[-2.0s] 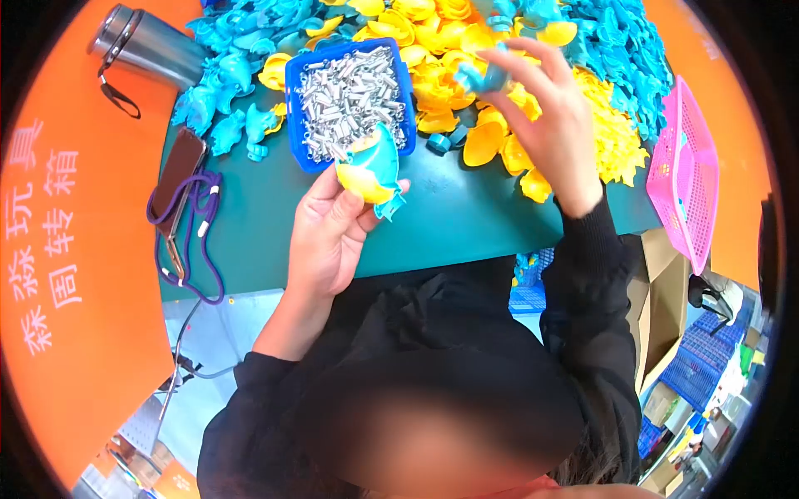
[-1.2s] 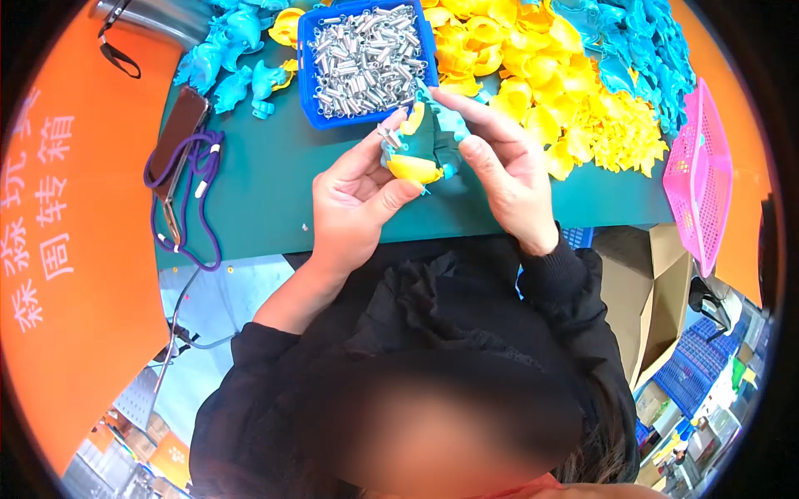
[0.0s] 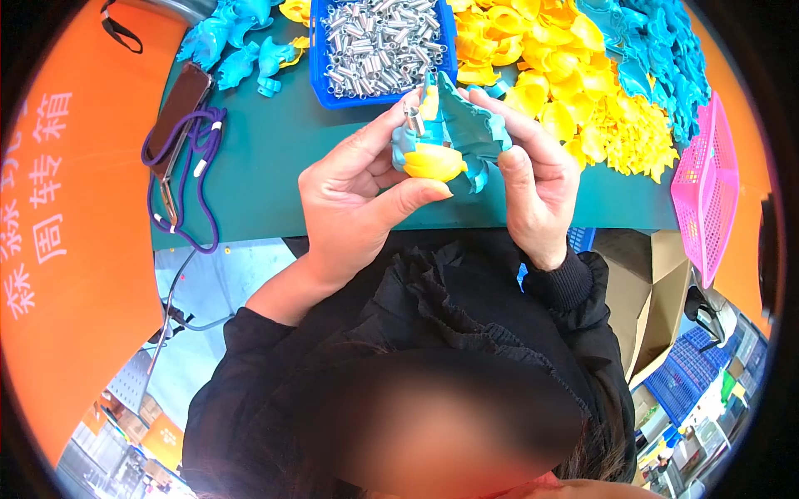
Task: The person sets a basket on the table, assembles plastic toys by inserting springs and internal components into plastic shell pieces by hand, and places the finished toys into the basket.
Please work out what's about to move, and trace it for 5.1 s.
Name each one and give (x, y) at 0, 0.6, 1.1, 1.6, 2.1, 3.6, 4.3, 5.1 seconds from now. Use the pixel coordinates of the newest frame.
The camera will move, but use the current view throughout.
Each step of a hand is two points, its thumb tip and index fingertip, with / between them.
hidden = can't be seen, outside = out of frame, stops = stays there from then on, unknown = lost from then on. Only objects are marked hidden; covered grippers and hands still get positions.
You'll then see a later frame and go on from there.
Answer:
teal toy shell with yellow belly: (426, 143) (430, 147) (427, 131) (431, 163) (432, 173) (414, 159) (431, 187) (723, 173)
teal toy shell half: (474, 131) (461, 135) (447, 129) (442, 149) (438, 163) (422, 151) (437, 180) (725, 173)
teal plastic ring: (476, 96) (476, 96) (476, 96) (476, 96) (476, 96) (466, 144) (477, 189) (734, 193)
teal plastic ring: hidden hidden hidden hidden hidden (434, 124) (419, 139) (419, 139)
left hand: (446, 194)/(408, 97) (445, 184)/(409, 97) (428, 152)/(407, 95) (423, 200)/(420, 121) (415, 199)/(435, 138) (419, 188)/(413, 124) (436, 216)/(445, 149) (264, 70)/(262, 39)
right hand: (497, 150)/(480, 99) (472, 154)/(463, 104) (429, 182)/(450, 90) (447, 209)/(463, 140) (440, 205)/(458, 143) (469, 164)/(472, 135) (480, 208)/(480, 177) (732, 195)/(735, 196)

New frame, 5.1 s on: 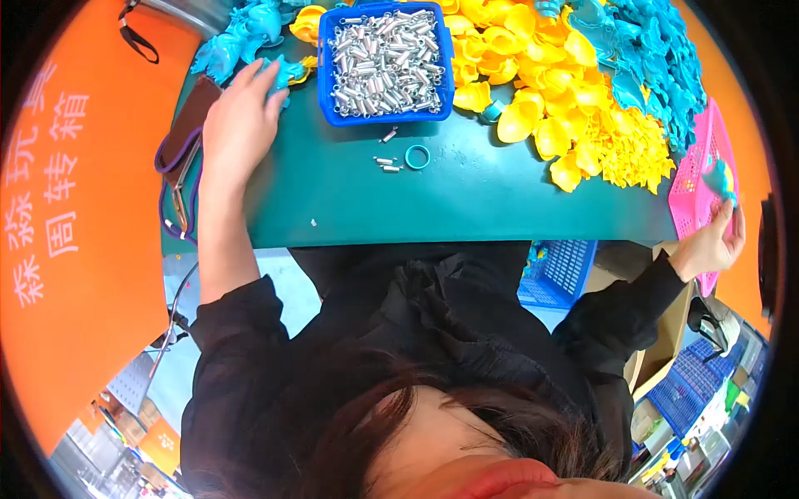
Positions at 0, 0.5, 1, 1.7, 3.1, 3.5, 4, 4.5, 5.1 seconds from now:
teal toy shell with yellow belly: (718, 178) (701, 210) stops
teal toy shell half: (720, 178) (701, 210) stops
teal toy shell half: (283, 77) (245, 72) (301, 116) (413, 182) (425, 183) (423, 198) (425, 215) (413, 226) (415, 178)
small metal spring: (383, 160) (383, 160) (377, 165) (418, 149) (457, 168) (460, 174) (462, 191) (453, 218) (419, 135)
left hand: (276, 87)/(273, 57) (240, 75)/(232, 60) (274, 132)/(292, 108) (396, 182)/(415, 160) (421, 214)/(425, 148) (376, 177)/(430, 171) (363, 167)/(438, 185) (371, 173)/(431, 208) (399, 210)/(417, 139)
right hand: (727, 200)/(731, 200) (633, 154)/(639, 144) (391, 172)/(396, 165) (428, 160)/(425, 143) (460, 169)/(460, 160) (460, 188)/(459, 179) (471, 203)/(469, 195) (463, 230)/(465, 222) (514, 145)/(513, 122)

